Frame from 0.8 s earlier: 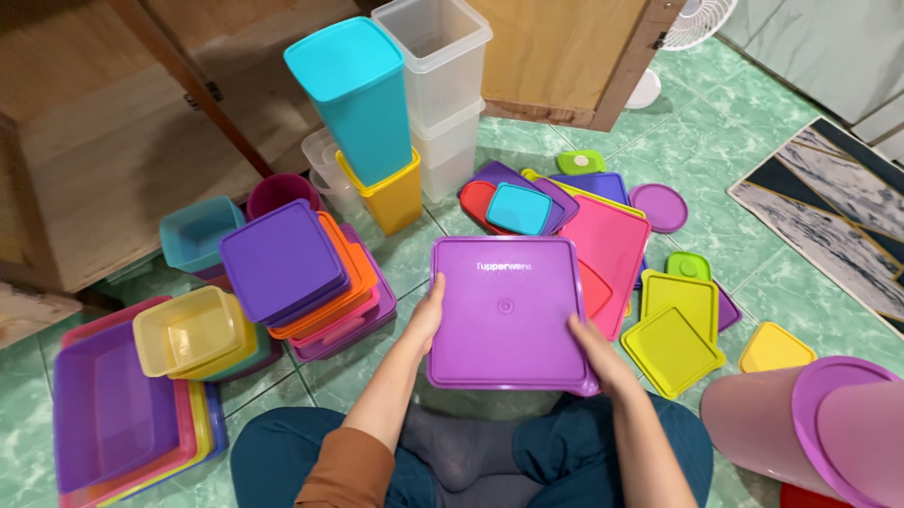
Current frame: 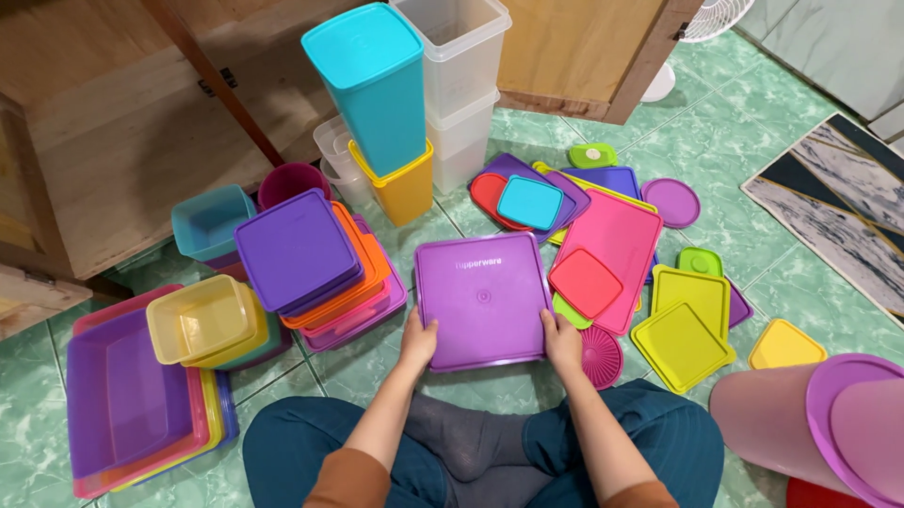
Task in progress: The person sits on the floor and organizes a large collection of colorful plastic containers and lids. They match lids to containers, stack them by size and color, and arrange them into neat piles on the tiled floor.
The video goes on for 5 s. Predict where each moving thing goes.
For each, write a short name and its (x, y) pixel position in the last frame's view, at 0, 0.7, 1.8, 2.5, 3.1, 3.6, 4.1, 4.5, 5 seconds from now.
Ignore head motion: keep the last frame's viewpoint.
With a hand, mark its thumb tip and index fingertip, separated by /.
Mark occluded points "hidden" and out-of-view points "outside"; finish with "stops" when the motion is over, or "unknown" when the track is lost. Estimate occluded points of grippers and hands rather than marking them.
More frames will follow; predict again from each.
large purple square Tupperware container: (483, 301) (482, 301) (482, 301) (482, 301) (489, 303) (461, 301) (451, 298) stops
stack of purple, orange and pink lidded containers: (314, 265) (314, 265) (394, 238) (516, 252) (488, 249) stops
nested round magenta containers: (292, 188) (292, 188) (292, 188) (292, 188) (292, 188) (292, 188) (300, 195) (325, 271) (343, 359)
left hand: (435, 319)/(419, 302) (355, 354)/(353, 366) (356, 325)/(344, 293) (452, 325)/(448, 293) (441, 340)/(431, 320) (349, 266)/(340, 243) (312, 223)/(313, 213) (323, 309)/(328, 301) (339, 415)/(341, 410)
right hand: (544, 311)/(550, 320) (455, 297)/(454, 271) (462, 295)/(459, 273) (558, 319)/(555, 300) (554, 327)/(548, 320) (531, 319)/(526, 310) (370, 323)/(363, 295) (350, 279)/(369, 254) (389, 353)/(382, 321)

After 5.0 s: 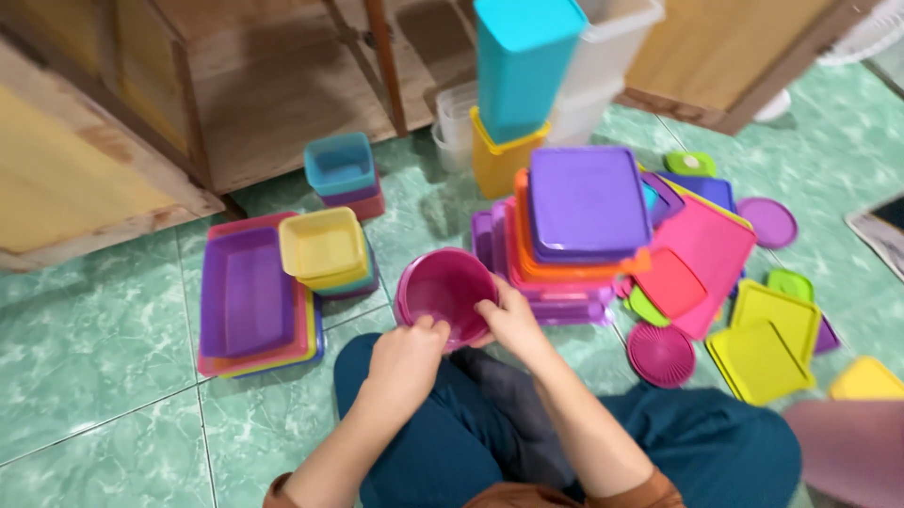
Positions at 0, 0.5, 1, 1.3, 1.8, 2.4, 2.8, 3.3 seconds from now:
large purple square Tupperware container: (534, 275) (534, 275) (521, 284) (490, 288) (427, 259) (421, 243) stops
stack of purple, orange and pink lidded containers: (579, 223) (579, 223) (528, 214) (484, 216) (397, 200) (387, 176) stops
nested round magenta containers: (446, 296) (673, 350) (703, 321) (669, 273) (585, 258) (577, 271) stops
stacked tall teal and yellow containers: (520, 82) (520, 82) (520, 82) (520, 82) (520, 82) (520, 82) (513, 59) (563, 82)
small turquoise lid: (648, 198) (648, 198) (648, 198) (648, 198) (648, 198) (648, 198) (623, 191) (641, 229)
red oval lid: (581, 174) (581, 174) (581, 174) (581, 174) (581, 174) (581, 174) (576, 170) (610, 188)
left hand: (432, 346)/(433, 342) (628, 383)/(650, 375) (597, 315)/(594, 296) (558, 292)/(559, 266) (498, 269)/(495, 257) (484, 156)/(468, 152) (481, 146)/(467, 128) (510, 165)/(505, 147)
right hand: (478, 304)/(474, 274) (705, 370)/(696, 341) (738, 344)/(731, 321) (699, 291)/(691, 272) (615, 265)/(609, 252) (605, 190)/(610, 172) (576, 203)/(562, 172) (602, 211)/(593, 183)

